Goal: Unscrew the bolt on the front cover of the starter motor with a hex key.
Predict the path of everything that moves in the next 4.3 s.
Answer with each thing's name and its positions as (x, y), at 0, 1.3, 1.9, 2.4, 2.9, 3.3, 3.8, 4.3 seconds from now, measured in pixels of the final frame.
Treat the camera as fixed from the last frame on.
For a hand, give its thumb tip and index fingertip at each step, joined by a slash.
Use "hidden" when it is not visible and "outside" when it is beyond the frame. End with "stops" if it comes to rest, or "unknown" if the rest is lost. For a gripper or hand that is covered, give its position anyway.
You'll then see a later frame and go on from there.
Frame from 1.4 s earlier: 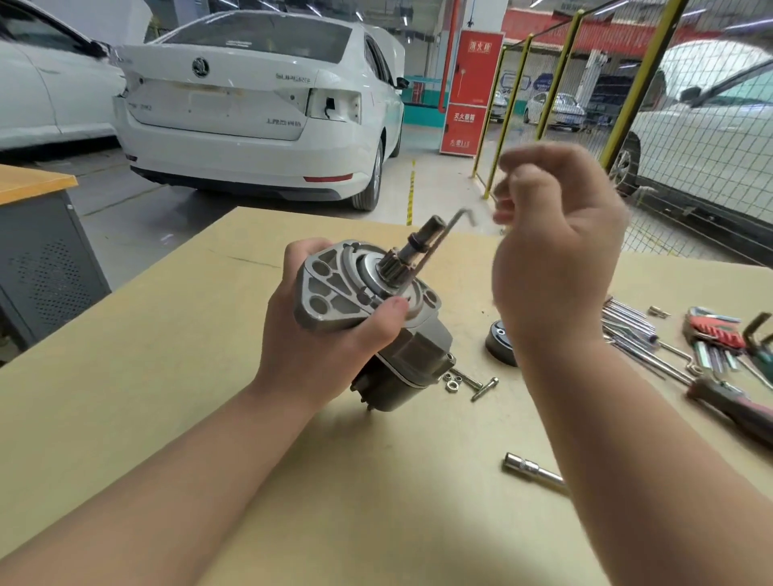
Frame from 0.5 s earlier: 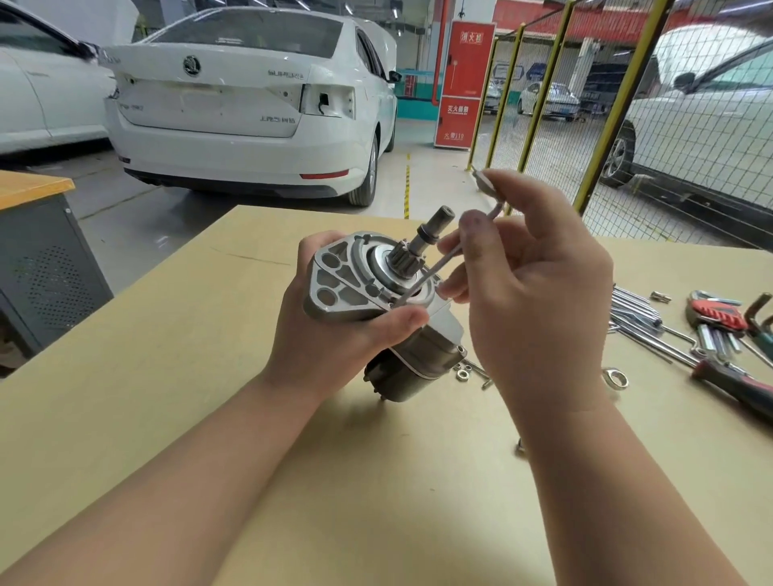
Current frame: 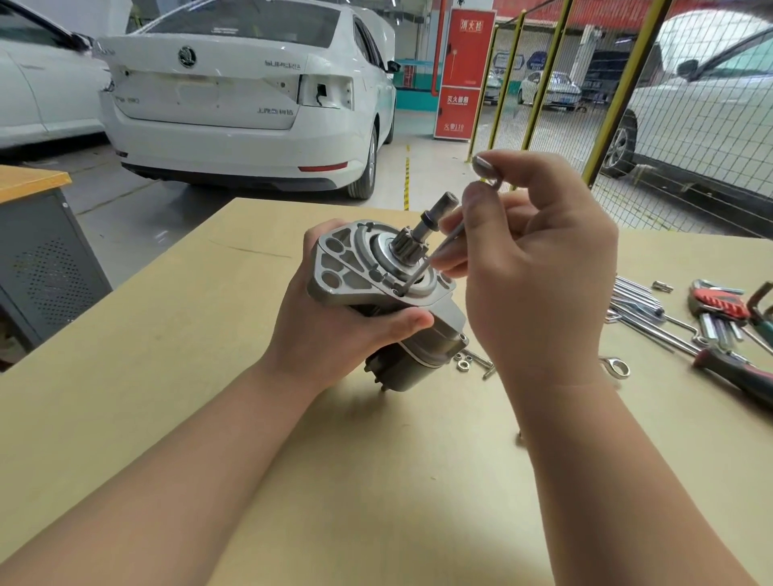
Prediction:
starter motor body: (405, 336) (401, 341) (403, 341) (405, 340) (402, 312) (403, 305) (401, 311) (398, 312)
long silver hex key: (447, 242) (448, 246) (446, 247) (450, 259) (449, 207) (437, 209) (440, 210) (485, 231)
gray cast metal front cover: (372, 266) (368, 267) (370, 266) (372, 263) (380, 243) (378, 241) (368, 245) (370, 242)
long steel bolt: (402, 291) (400, 291) (401, 288) (405, 286) (407, 259) (404, 254) (401, 262) hidden
left hand: (428, 305)/(373, 260) (427, 303)/(368, 249) (425, 299)/(365, 260) (426, 298)/(369, 261) (425, 271)/(373, 230) (422, 267)/(371, 230) (416, 270)/(371, 234) (421, 265)/(372, 230)
right hand: (485, 181)/(481, 163) (505, 197)/(488, 200) (501, 170)/(470, 147) (497, 138)/(455, 193) (483, 156)/(463, 158) (457, 158)/(446, 154) (452, 185)/(443, 194) (429, 197)/(453, 218)

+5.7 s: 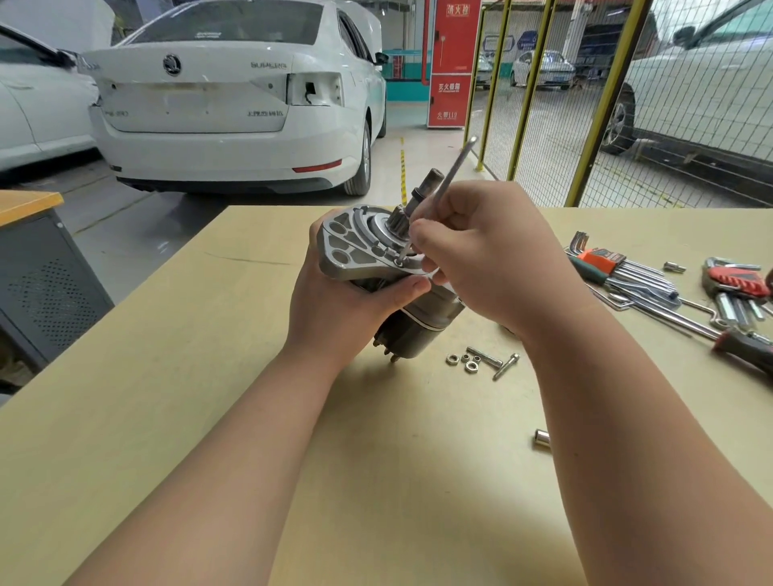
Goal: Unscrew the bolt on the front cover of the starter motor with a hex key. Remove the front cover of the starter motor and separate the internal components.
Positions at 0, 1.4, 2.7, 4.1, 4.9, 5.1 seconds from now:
starter motor body: (405, 312) (400, 311) (397, 310) (376, 311) (334, 313) (330, 315)
long silver hex key: (443, 187) (457, 202) (558, 170) hidden hidden hidden
gray cast metal front cover: (371, 245) (375, 246) (378, 251) (379, 253) (408, 258) (401, 281)
long steel bolt: (403, 256) (412, 252) (455, 237) (509, 386) stops
left hand: (424, 271)/(373, 234) (412, 282)/(378, 233) (403, 300)/(369, 229) (402, 307)/(366, 230) (347, 335)/(295, 244) (347, 345)/(287, 243)
right hand: (418, 220)/(412, 238) (432, 224)/(421, 241) (464, 220)/(464, 235) (373, 306)/(390, 199) (399, 286)/(431, 258) (393, 309)/(416, 268)

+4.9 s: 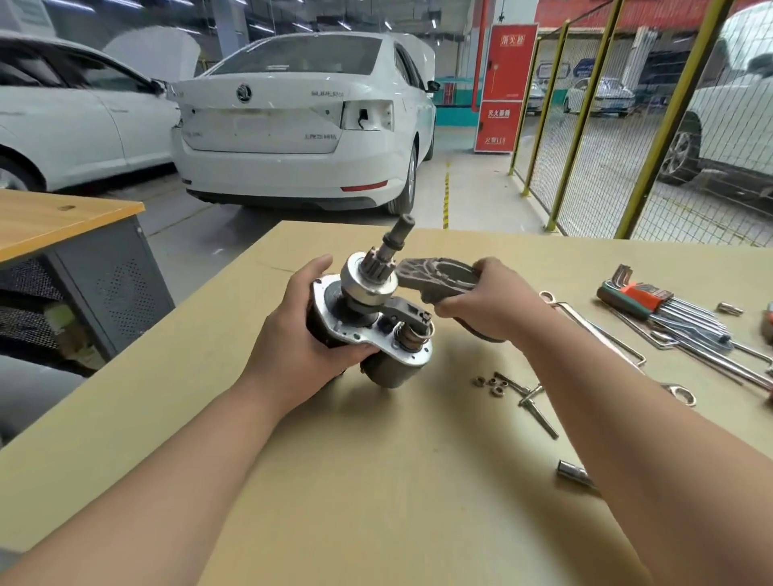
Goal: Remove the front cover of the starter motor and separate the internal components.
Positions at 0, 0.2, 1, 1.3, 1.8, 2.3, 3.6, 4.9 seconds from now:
starter motor body: (368, 326) (365, 328) (368, 325) (375, 329) (392, 329) (396, 337) (403, 340) (436, 321)
gray cast metal front cover: (442, 280) (434, 301) hidden hidden hidden hidden (478, 313) (478, 313)
shift fork lever with solenoid plunger: (413, 321) (409, 326) (413, 301) (417, 290) (442, 300) (448, 314) (457, 331) (483, 312)
left hand: (379, 348)/(339, 261) (378, 357)/(332, 260) (388, 342)/(348, 250) (400, 333)/(358, 258) (424, 345)/(367, 258) (423, 357)/(374, 267) (419, 364)/(390, 281) (440, 342)/(423, 270)
right hand: (432, 306)/(465, 282) (425, 328)/(451, 290) (412, 307)/(405, 302) (423, 285)/(410, 279) (439, 301)/(422, 291) (441, 320)/(418, 307) (654, 341)/(630, 349) (647, 334)/(645, 320)

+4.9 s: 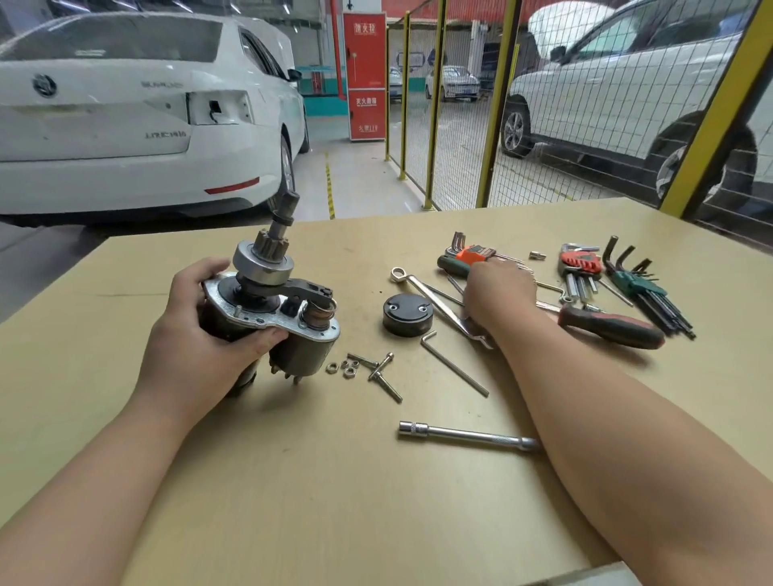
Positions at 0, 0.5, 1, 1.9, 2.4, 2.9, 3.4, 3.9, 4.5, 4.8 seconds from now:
starter motor body: (266, 319) (268, 317) (266, 319) (264, 321) (262, 321) (250, 333) (275, 352) (186, 368) (156, 359) (148, 361)
small thin metal pin tool: hidden hidden hidden hidden (397, 251) (312, 301) (301, 313) (289, 324) (219, 298) (221, 300)
shift fork lever with solenoid plunger: (314, 300) (315, 298) (315, 299) (314, 301) (313, 301) (301, 304) hidden hidden hidden (212, 303)
left hand: (280, 339)/(234, 269) (282, 337)/(233, 268) (282, 337)/(233, 268) (284, 339)/(233, 267) (283, 337)/(230, 263) (279, 352)/(227, 291) (300, 379)/(317, 308) (251, 339)/(243, 325) (201, 313)/(208, 299) (198, 307)/(200, 300)
right hand: (478, 289)/(476, 277) (604, 290)/(610, 281) (579, 257)/(577, 259) (449, 282)/(454, 281) (409, 253)/(402, 269) (317, 295)/(316, 285) (343, 340)/(335, 349) (300, 329)/(293, 344) (232, 296)/(224, 308) (238, 299)/(230, 308)

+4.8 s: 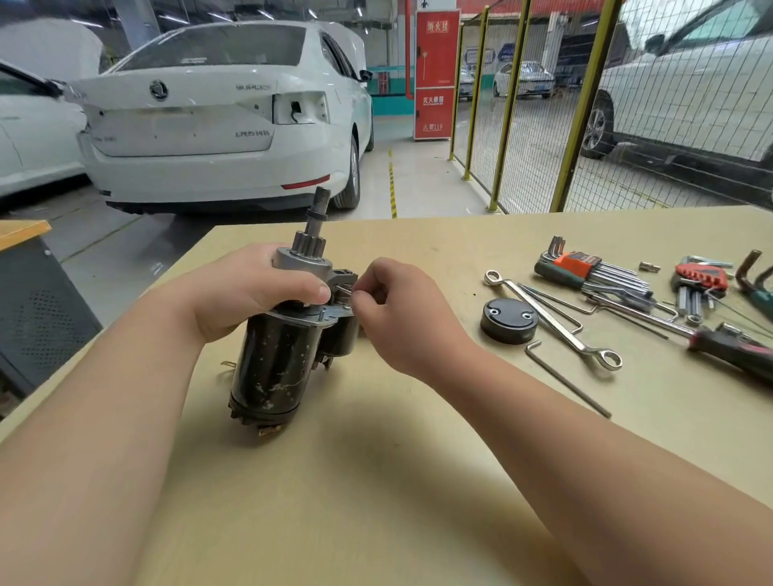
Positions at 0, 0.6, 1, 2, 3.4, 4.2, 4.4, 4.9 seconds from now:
starter motor body: (285, 344) (288, 347) (291, 345) (285, 348) (293, 350) (301, 358) (305, 358) (330, 363)
shift fork lever with solenoid plunger: (342, 294) (347, 288) (350, 284) (349, 287) (366, 291) (368, 285) (375, 279) (410, 301)
left hand: (332, 297)/(329, 290) (338, 309)/(344, 300) (338, 306)/(349, 300) (341, 308)/(352, 302) (315, 261)/(342, 279) (310, 282)/(324, 292) (310, 262)/(343, 279) (341, 267)/(365, 299)
right hand: (359, 292)/(354, 300) (354, 288)/(352, 295) (330, 248)/(341, 276) (349, 232)/(363, 247) (340, 297)/(345, 297) (334, 290)/(355, 283) (337, 286)/(357, 284) (407, 347)/(398, 328)

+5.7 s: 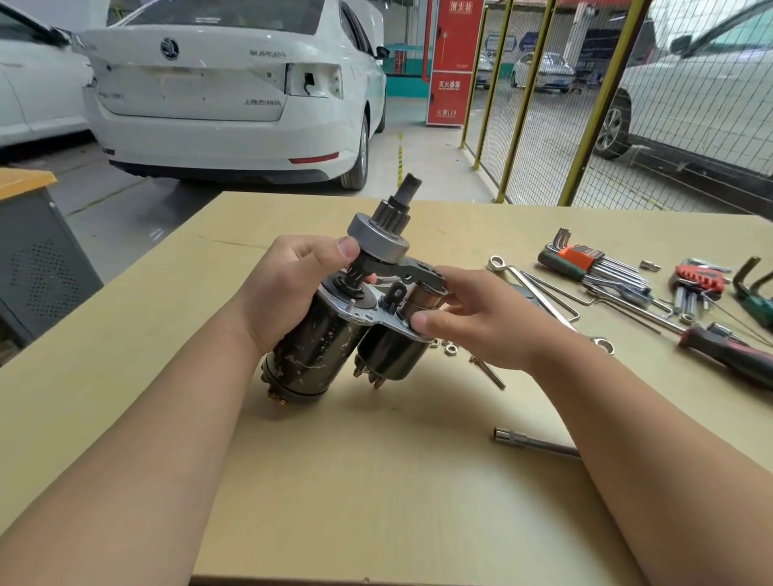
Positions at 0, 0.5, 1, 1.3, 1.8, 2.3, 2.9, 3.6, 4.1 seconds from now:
starter motor body: (332, 331) (332, 332) (335, 330) (333, 335) (333, 339) (350, 331) (348, 344) (345, 351) (343, 347)
shift fork lever with solenoid plunger: (422, 278) (422, 276) (419, 264) (424, 279) (422, 273) (430, 271) (434, 272) (439, 286) (464, 307)
left hand: (356, 243)/(377, 278) (352, 245)/(375, 273) (351, 245)/(376, 274) (363, 254)/(376, 282) (358, 258)/(375, 281) (394, 360)/(362, 277) (384, 325)/(383, 302) (378, 319)/(397, 314) (378, 308)/(388, 311)
right hand: (411, 315)/(399, 297) (417, 309)/(417, 308) (416, 293)/(409, 296) (410, 326)/(409, 319) (421, 304)/(408, 307) (424, 293)/(410, 292) (436, 293)/(430, 304) (409, 308)/(414, 300) (454, 332)/(465, 328)

